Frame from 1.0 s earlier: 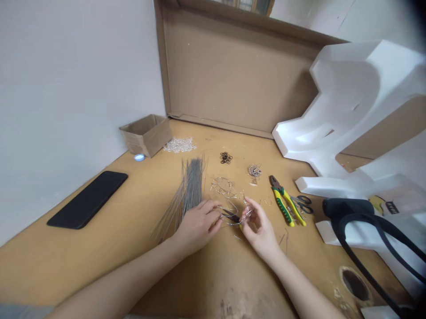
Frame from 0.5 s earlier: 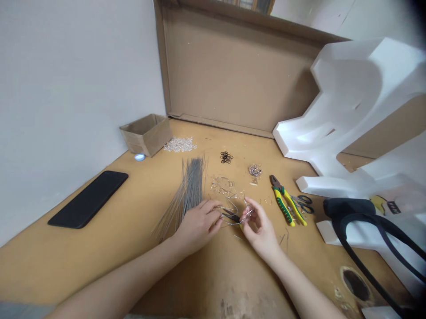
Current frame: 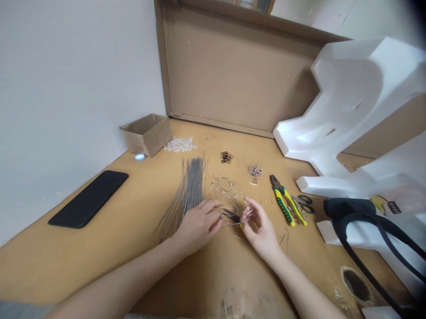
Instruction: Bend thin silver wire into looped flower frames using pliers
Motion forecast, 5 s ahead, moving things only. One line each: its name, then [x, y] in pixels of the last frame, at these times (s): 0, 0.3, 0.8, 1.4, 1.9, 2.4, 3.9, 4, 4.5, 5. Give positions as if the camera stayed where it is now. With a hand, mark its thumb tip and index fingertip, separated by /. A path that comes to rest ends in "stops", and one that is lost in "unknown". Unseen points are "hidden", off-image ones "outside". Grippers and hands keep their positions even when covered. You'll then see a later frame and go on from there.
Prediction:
left hand: [219, 218]/[219, 220] [219, 218]/[219, 220] [219, 218]/[219, 220] [219, 218]/[219, 220] [220, 220]/[222, 223] [221, 224]/[223, 227] [220, 208]/[220, 213] [220, 208]/[219, 213] [220, 206]/[218, 213] [219, 205]/[217, 211]
right hand: [243, 221]/[245, 201] [244, 221]/[244, 201] [243, 221]/[245, 201] [243, 222]/[245, 201] [248, 217]/[257, 193] [248, 215]/[246, 198] [246, 217]/[244, 211] [247, 218]/[244, 211] [249, 223]/[243, 208] [250, 224]/[244, 206]

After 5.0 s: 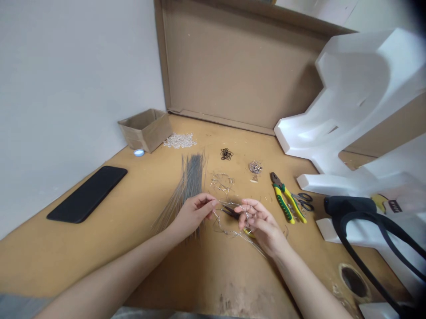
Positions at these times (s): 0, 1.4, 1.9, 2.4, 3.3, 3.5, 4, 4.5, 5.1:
left hand: [219, 201]/[216, 207] [219, 203]/[222, 205] [218, 202]/[221, 201] [218, 202]/[217, 201] [225, 217]/[224, 224] [225, 221]/[225, 230] [211, 197]/[211, 204] [224, 225]/[232, 217] [221, 204]/[218, 209]
right hand: [249, 220]/[243, 203] [250, 219]/[245, 201] [250, 216]/[245, 201] [250, 213]/[247, 199] [250, 212]/[247, 198] [251, 211]/[249, 197] [253, 211]/[253, 195] [250, 211]/[248, 197] [249, 211]/[247, 196]

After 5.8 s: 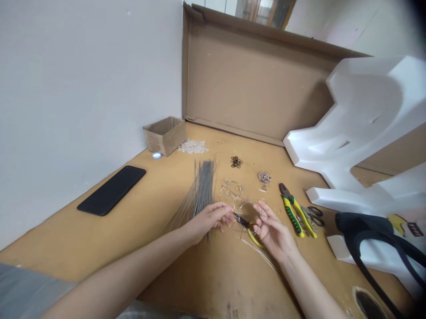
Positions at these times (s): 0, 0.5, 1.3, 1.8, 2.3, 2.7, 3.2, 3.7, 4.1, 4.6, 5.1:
looped silver wire frame: [245, 217] [243, 215] [245, 216] [247, 217] [247, 217] [247, 217] [242, 215] [236, 224] [230, 224] [229, 225] [231, 234]
left hand: [233, 207]/[233, 214] [232, 209]/[231, 215] [232, 214]/[236, 213] [235, 228]/[244, 230] [235, 223]/[232, 228] [235, 223]/[231, 227] [230, 208]/[229, 215] [227, 207]/[224, 215] [225, 200]/[224, 210] [224, 199]/[223, 209] [230, 207]/[224, 217]
right hand: [262, 218]/[262, 202] [263, 217]/[262, 201] [261, 217]/[262, 202] [261, 217]/[261, 201] [264, 217]/[265, 200] [264, 217]/[264, 200] [260, 219]/[257, 203] [250, 223]/[241, 230] [241, 238]/[233, 235] [247, 230]/[239, 226] [241, 244]/[233, 236]

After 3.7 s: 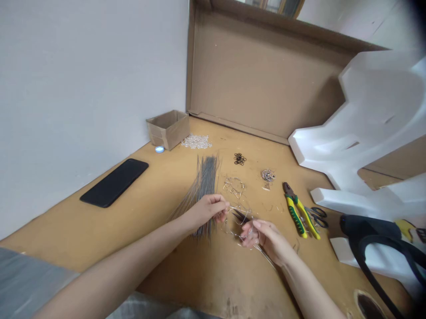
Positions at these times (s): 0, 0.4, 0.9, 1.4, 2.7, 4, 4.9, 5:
looped silver wire frame: [239, 222] [232, 222] [232, 222] [233, 232] [241, 229] [239, 231] [245, 231] [246, 229]
left hand: [230, 205]/[226, 213] [229, 197]/[226, 207] [228, 196]/[226, 207] [233, 205]/[227, 214] [236, 211]/[231, 221] [236, 215]/[236, 211] [240, 219]/[240, 214] [240, 220]/[240, 214]
right hand: [253, 222]/[244, 228] [243, 236]/[235, 233] [249, 228]/[241, 224] [243, 242]/[235, 234] [244, 235]/[240, 227] [247, 228]/[244, 228] [250, 237]/[239, 217] [251, 230]/[242, 217]

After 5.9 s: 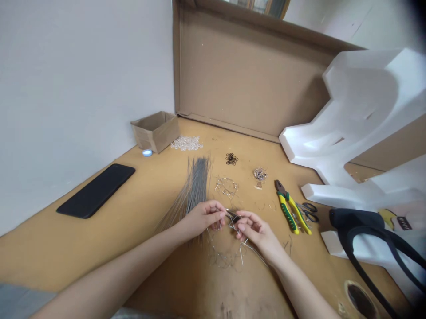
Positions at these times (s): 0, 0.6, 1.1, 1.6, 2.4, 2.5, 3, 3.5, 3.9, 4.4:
looped silver wire frame: [228, 231] [225, 224] [224, 223] [226, 222] [228, 221] [228, 221] [228, 221] [231, 217] [238, 211] [237, 212]
left hand: [228, 214]/[224, 217] [219, 199]/[216, 203] [219, 199]/[216, 202] [218, 199]/[216, 201] [218, 199]/[216, 201] [219, 199]/[216, 201] [218, 199]/[216, 201] [218, 199]/[217, 200] [226, 218]/[220, 223] [228, 217]/[222, 216]
right hand: [240, 228]/[238, 216] [236, 244]/[233, 216] [238, 236]/[234, 215] [242, 226]/[239, 212] [245, 220]/[242, 211] [245, 221]/[242, 211] [245, 221]/[242, 211] [248, 218]/[245, 209] [254, 214]/[252, 204] [252, 215]/[251, 204]

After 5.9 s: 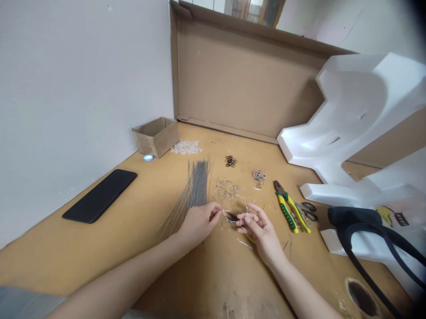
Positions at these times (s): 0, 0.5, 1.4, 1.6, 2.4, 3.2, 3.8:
looped silver wire frame: [234, 214] [236, 213] [238, 211] [238, 210] [234, 224] [231, 227] [229, 219]
left hand: [220, 212]/[221, 213] [220, 216]/[222, 214] [224, 217]/[222, 214] [225, 218]/[223, 215] [222, 204]/[222, 200] [221, 206]/[221, 208] [218, 206]/[219, 205]
right hand: [247, 217]/[248, 206] [249, 215]/[249, 206] [252, 213]/[252, 204] [251, 213]/[251, 204] [244, 222]/[239, 211] [251, 215]/[243, 219] [254, 220]/[258, 199]

